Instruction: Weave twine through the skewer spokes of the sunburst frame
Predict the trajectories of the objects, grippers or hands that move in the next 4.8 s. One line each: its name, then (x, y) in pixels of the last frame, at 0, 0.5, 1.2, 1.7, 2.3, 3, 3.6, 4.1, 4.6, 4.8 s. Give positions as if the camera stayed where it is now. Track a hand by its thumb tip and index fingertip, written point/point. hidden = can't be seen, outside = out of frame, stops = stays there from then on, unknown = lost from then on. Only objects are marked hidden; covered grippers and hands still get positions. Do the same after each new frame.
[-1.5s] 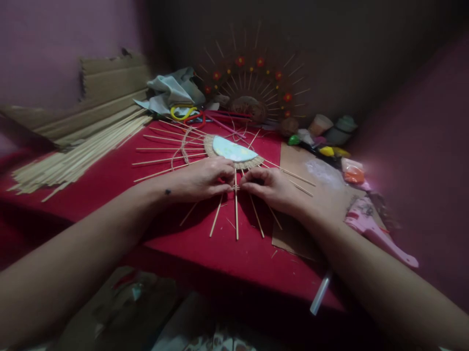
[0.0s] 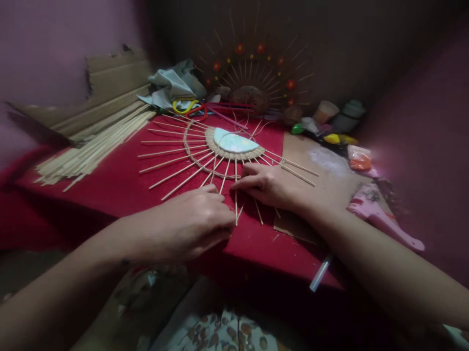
strand of jute twine: (239, 213) (225, 192) (212, 172) (208, 171) (207, 166) (197, 180) (188, 213) (188, 185) (194, 164) (190, 161)
right hand: (242, 187)/(232, 191) (238, 184)/(234, 190) (252, 174)/(238, 175) (230, 176)/(223, 181) (224, 157)/(222, 154) (213, 176)/(207, 179) (211, 176)/(208, 181) (213, 179)/(209, 185) (217, 180)/(208, 174) (218, 182)/(209, 179)

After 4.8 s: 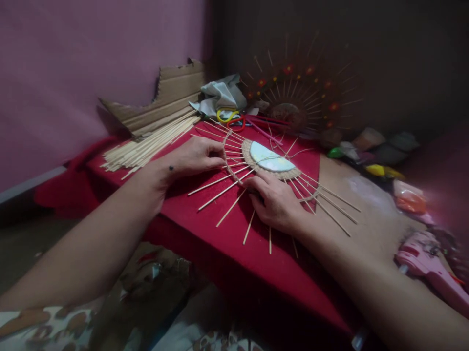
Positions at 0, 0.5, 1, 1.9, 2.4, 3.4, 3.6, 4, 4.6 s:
skewer sunburst frame: (267, 177) (263, 177) (263, 176) (261, 179) (263, 180) (264, 180) (263, 180) (260, 183) (258, 180)
strand of jute twine: (230, 169) (223, 162) (222, 163) (206, 193) (205, 197) (203, 191) (211, 184) (218, 162) (223, 165)
left hand: (225, 164)/(224, 166) (219, 158)/(219, 160) (212, 162)/(215, 166) (195, 191)/(190, 198) (189, 196)/(188, 203) (187, 186)/(191, 194) (190, 173)/(190, 181) (207, 163)/(205, 168) (220, 165)/(221, 168)
right hand: (254, 194)/(245, 189) (254, 195)/(247, 190) (234, 175)/(230, 178) (226, 182)/(224, 181) (229, 180)/(227, 180) (230, 175)/(228, 178) (231, 178)/(229, 183) (232, 187)/(229, 189) (255, 171)/(244, 173)

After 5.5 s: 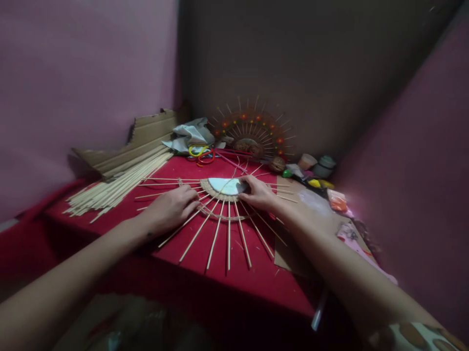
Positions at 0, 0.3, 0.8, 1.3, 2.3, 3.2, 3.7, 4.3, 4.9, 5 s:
strand of jute twine: (204, 206) (204, 207) (205, 208) (191, 214) (175, 231) (174, 220) (187, 197) (175, 200) (166, 206) (165, 207)
left hand: (199, 201)/(197, 204) (200, 201)/(197, 203) (197, 201)/(197, 202) (179, 211)/(178, 214) (154, 242)/(165, 239) (156, 217)/(157, 225) (181, 191)/(180, 194) (158, 194)/(159, 197) (151, 201)/(152, 205) (146, 202)/(146, 208)
right hand: (241, 195)/(238, 183) (236, 194)/(231, 189) (225, 207)/(219, 207) (225, 207)/(220, 208) (193, 213)/(193, 219) (198, 211)/(193, 217) (198, 206)/(192, 206) (200, 208)/(189, 203) (182, 196)/(183, 197) (183, 196)/(184, 196)

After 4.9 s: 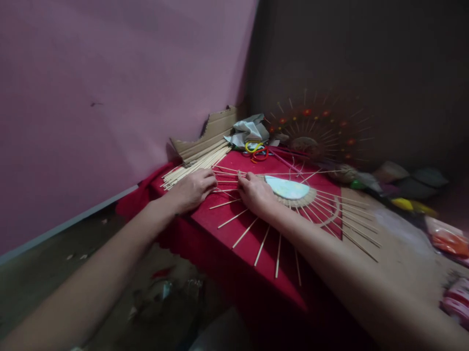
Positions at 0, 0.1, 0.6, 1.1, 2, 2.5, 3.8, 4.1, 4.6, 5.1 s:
skewer sunburst frame: (283, 207) (284, 207) (287, 209) (288, 214) (290, 217) (289, 215) (290, 219) stops
strand of jute twine: (226, 193) (225, 194) (220, 198) (226, 195) (237, 189) (232, 188) (232, 184) (230, 184) (219, 200) (216, 208)
left hand: (216, 186)/(215, 190) (212, 187)/(210, 191) (201, 193)/(202, 200) unknown
right hand: (240, 187)/(239, 188) (240, 187)/(239, 187) (243, 190)/(242, 190) (249, 198)/(244, 201) (252, 214)/(247, 216) (252, 213)/(246, 214) (250, 195)/(240, 197) (245, 196)/(238, 196) (238, 197)/(238, 199) (239, 196)/(239, 198)

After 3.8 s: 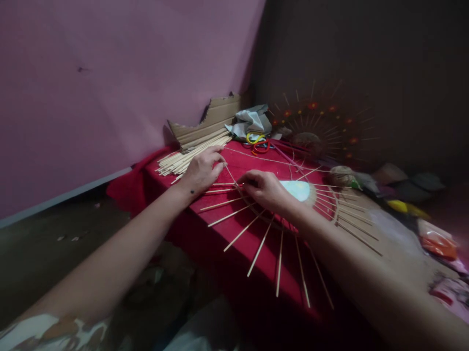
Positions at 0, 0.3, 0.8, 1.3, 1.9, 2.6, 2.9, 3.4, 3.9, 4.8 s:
strand of jute twine: (230, 174) (228, 174) (215, 189) (212, 197) (227, 173) (232, 173) (230, 175) (225, 173) (217, 171) (235, 160)
left hand: (224, 162)/(226, 164) (220, 163)/(224, 165) (205, 182)/(203, 185) (200, 192)/(196, 197) (224, 167)/(223, 172) (229, 168)/(229, 171) (227, 171)/(225, 172) (214, 176)/(212, 179) (195, 172)/(195, 179) (232, 154)/(236, 151)
right hand: (248, 187)/(237, 187) (242, 187)/(235, 187) (236, 188)/(235, 190) (236, 186)/(236, 189) (242, 184)/(235, 181) (233, 188)/(227, 184) (234, 184)/(228, 184) (238, 175)/(233, 178) (238, 177)/(235, 182) (241, 175)/(240, 183)

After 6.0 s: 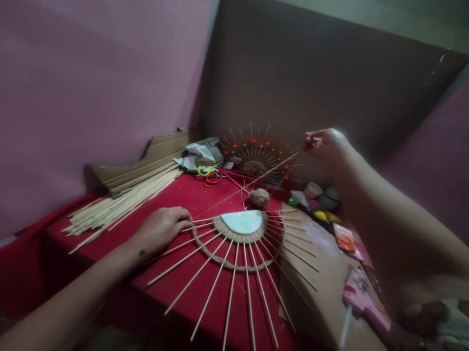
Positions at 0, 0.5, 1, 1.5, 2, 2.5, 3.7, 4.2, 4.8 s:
ball of jute twine: (259, 198) (259, 198) (259, 198) (180, 196) (211, 188) (293, 184) (291, 197) stops
strand of jute twine: (277, 167) (297, 152) (321, 170) (235, 197) (244, 205) (250, 210) (298, 193) (319, 204) (225, 216)
right hand: (326, 125)/(313, 125) (335, 116)/(337, 111) (325, 164)/(328, 169) (185, 206)/(179, 179) (203, 180)/(206, 175) (299, 172)/(295, 175) (338, 169)/(333, 168) (371, 184)/(366, 182) (243, 214)/(240, 217)

